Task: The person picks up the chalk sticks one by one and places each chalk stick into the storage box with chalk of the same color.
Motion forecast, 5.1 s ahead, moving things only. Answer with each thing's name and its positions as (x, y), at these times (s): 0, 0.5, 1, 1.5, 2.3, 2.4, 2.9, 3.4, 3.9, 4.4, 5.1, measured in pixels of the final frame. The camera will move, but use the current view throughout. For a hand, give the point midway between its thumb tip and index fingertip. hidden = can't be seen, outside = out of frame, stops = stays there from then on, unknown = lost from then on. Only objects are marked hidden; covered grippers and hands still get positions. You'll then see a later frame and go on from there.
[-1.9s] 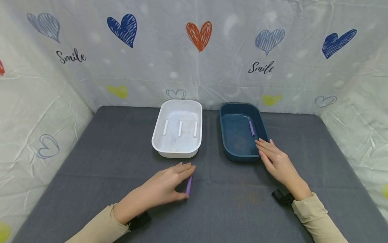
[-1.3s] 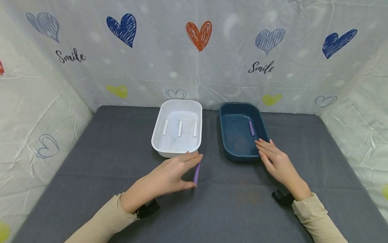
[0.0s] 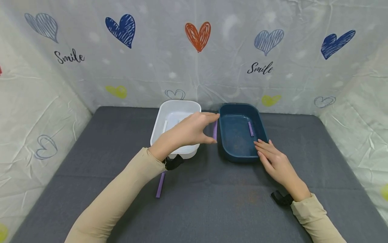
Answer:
purple chalk stick: (215, 130) (221, 119) (233, 112) (236, 115) (239, 124) (238, 125) (240, 129) stops
left hand: (206, 128) (213, 119) (224, 112) (228, 115) (230, 124) (230, 125) (230, 130) stops

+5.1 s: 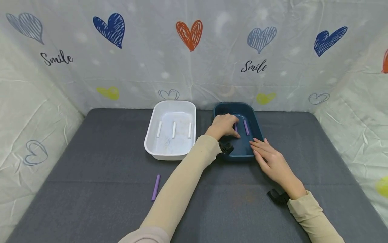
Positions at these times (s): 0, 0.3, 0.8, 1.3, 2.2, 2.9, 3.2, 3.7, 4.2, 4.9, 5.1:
left hand: (227, 128) (228, 125) (226, 118) (215, 115) (169, 128) (136, 149) (129, 159) (141, 176) (148, 185) stops

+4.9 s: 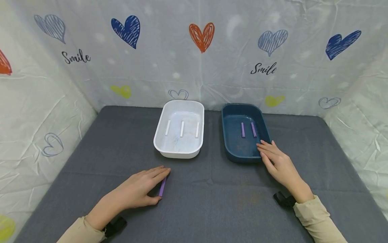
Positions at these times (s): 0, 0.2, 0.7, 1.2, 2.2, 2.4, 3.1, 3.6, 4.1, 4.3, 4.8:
purple chalk stick: (162, 185) (163, 185) (162, 183) (166, 182) (180, 177) (182, 176) (198, 168) (208, 159) (217, 148) (218, 142) (224, 133)
left hand: (156, 181) (155, 181) (155, 179) (159, 176) (172, 172) (174, 171) (188, 165) (199, 157) (207, 144) (209, 138) (214, 130)

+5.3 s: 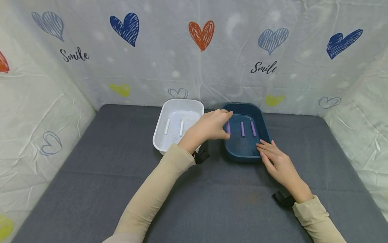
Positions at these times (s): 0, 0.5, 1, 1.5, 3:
purple chalk stick: (228, 126) (235, 123) (236, 123) hidden hidden

